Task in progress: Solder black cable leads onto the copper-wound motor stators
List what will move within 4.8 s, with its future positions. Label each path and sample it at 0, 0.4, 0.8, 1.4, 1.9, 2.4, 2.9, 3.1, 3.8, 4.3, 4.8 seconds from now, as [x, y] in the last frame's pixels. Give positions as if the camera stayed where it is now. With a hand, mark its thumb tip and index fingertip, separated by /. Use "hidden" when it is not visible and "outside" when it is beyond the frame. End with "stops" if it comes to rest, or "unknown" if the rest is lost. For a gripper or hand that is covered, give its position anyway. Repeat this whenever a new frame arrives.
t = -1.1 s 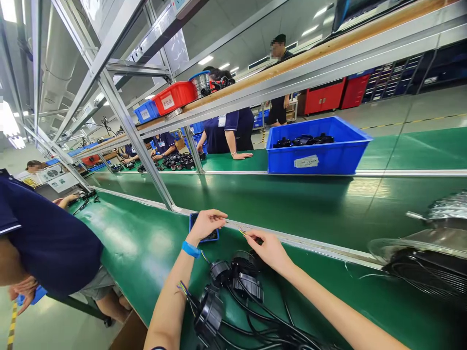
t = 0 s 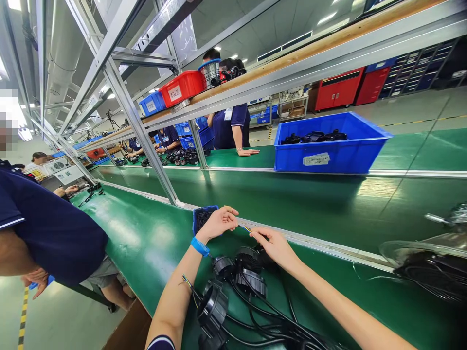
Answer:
left hand: [242, 225]/[237, 215] [242, 227]/[239, 219] [243, 225]/[240, 217] [250, 236]/[245, 234] [242, 224]/[237, 214] [243, 226]/[238, 215] [244, 230]/[240, 219] [250, 232]/[244, 221] [245, 225]/[238, 216] [245, 226]/[240, 217] [248, 232]/[243, 223]

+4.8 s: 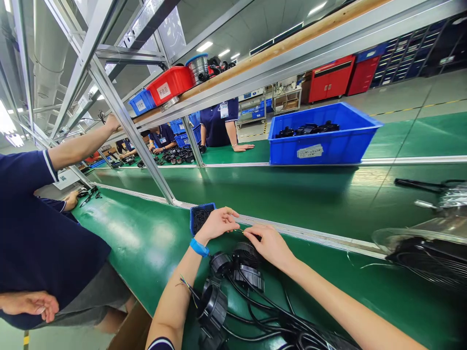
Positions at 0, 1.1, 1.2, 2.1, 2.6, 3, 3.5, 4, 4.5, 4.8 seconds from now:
black round motor housing with cable: hidden hidden hidden [267, 250] [289, 245] stops
black round motor housing with cable: [246, 254] [246, 254] [246, 254] [246, 254] [246, 254] [248, 256] [257, 237] [261, 247] [266, 254] [257, 253]
left hand: [244, 228]/[239, 219] [247, 220]/[245, 225] [247, 220]/[245, 225] [250, 227]/[247, 230] [211, 222]/[208, 219] [207, 218]/[210, 216] [204, 214]/[208, 213] [207, 209]/[209, 212] stops
right hand: [245, 231]/[242, 238] [248, 232]/[244, 236] [249, 231]/[247, 238] [249, 230]/[250, 241] [245, 231]/[249, 234] [235, 240]/[252, 253] [252, 219]/[249, 214] [244, 224]/[238, 228] [242, 228]/[248, 242] [243, 229]/[237, 235]

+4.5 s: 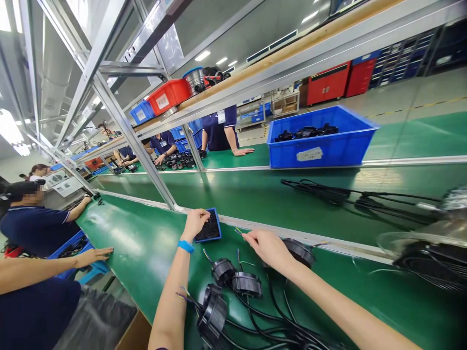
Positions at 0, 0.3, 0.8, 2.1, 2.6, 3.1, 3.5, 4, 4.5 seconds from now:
left hand: [208, 215]/[210, 216] [207, 216]/[210, 216] [238, 231]/[238, 226] [241, 232]/[235, 224] [238, 226]/[236, 221] [239, 231]/[236, 225] [241, 233]/[239, 228] [241, 232]/[239, 231] [239, 221]/[238, 216]
right hand: [243, 234]/[249, 249] [243, 235]/[238, 241] [245, 238]/[243, 242] [243, 235]/[243, 247] [244, 235]/[242, 244] [244, 235]/[244, 247] [244, 236]/[244, 247] [242, 237]/[245, 249] [244, 235]/[241, 244]

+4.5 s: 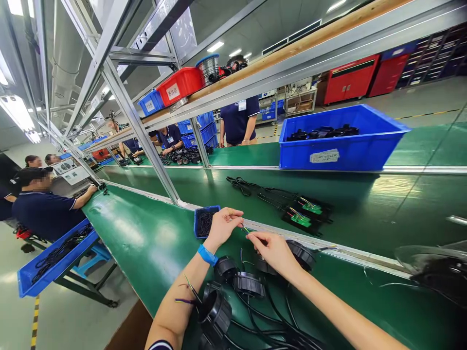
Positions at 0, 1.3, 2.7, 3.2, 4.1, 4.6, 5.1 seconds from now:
black round motor housing with cable: [266, 262] hidden [286, 253] [296, 261] stops
black round motor housing with cable: [249, 285] [249, 285] [249, 285] [248, 282] [261, 267] [257, 277] [259, 289]
left hand: [245, 220]/[244, 215] [247, 227]/[247, 216] [220, 216]/[219, 214] [213, 220]/[214, 220] [212, 217]/[215, 217] [212, 218]/[214, 218] [208, 212]/[211, 215]
right hand: [249, 235]/[246, 243] [247, 243]/[248, 247] [285, 235]/[281, 217] [232, 251]/[237, 251] [249, 240]/[248, 233] [244, 253]/[241, 243] [239, 250]/[244, 262]

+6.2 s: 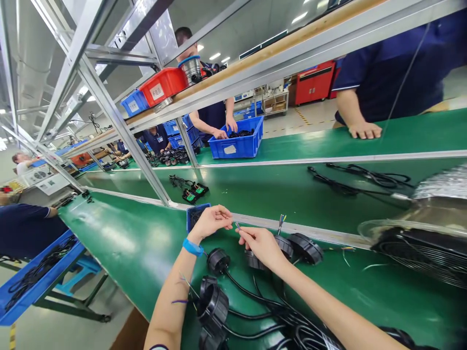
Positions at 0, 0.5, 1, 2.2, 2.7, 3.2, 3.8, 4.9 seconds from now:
left hand: [236, 222]/[231, 218] [236, 223]/[230, 217] [235, 226]/[229, 220] [235, 222]/[230, 217] [236, 225]/[231, 220] [236, 225]/[230, 219] [238, 228]/[233, 226] [219, 215]/[218, 210]

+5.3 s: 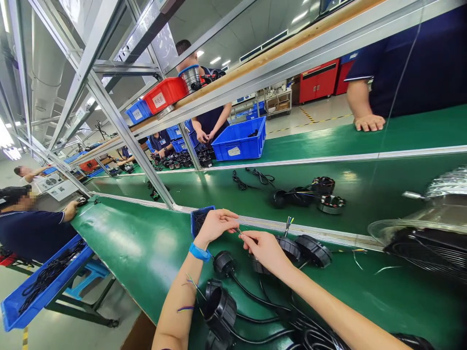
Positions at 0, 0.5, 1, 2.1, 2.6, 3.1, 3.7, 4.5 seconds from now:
black round motor housing with cable: [263, 265] [265, 265] [264, 265] [259, 262] [273, 250] [261, 260] stops
black round motor housing with cable: [224, 264] [224, 264] [224, 264] [224, 264] [224, 264] [217, 271] [227, 272] [237, 278]
left hand: [242, 224]/[238, 218] [242, 223]/[238, 218] [245, 226]/[243, 228] [250, 235]/[248, 219] [225, 218]/[224, 209] [215, 227]/[213, 219] [208, 219]/[213, 217] [206, 217]/[210, 219]
right hand: [241, 234]/[243, 248] [241, 235]/[243, 248] [243, 233]/[245, 247] [246, 241]/[245, 218] [263, 231]/[265, 209] [208, 255]/[216, 254] [226, 267]/[223, 271] [218, 254]/[221, 270]

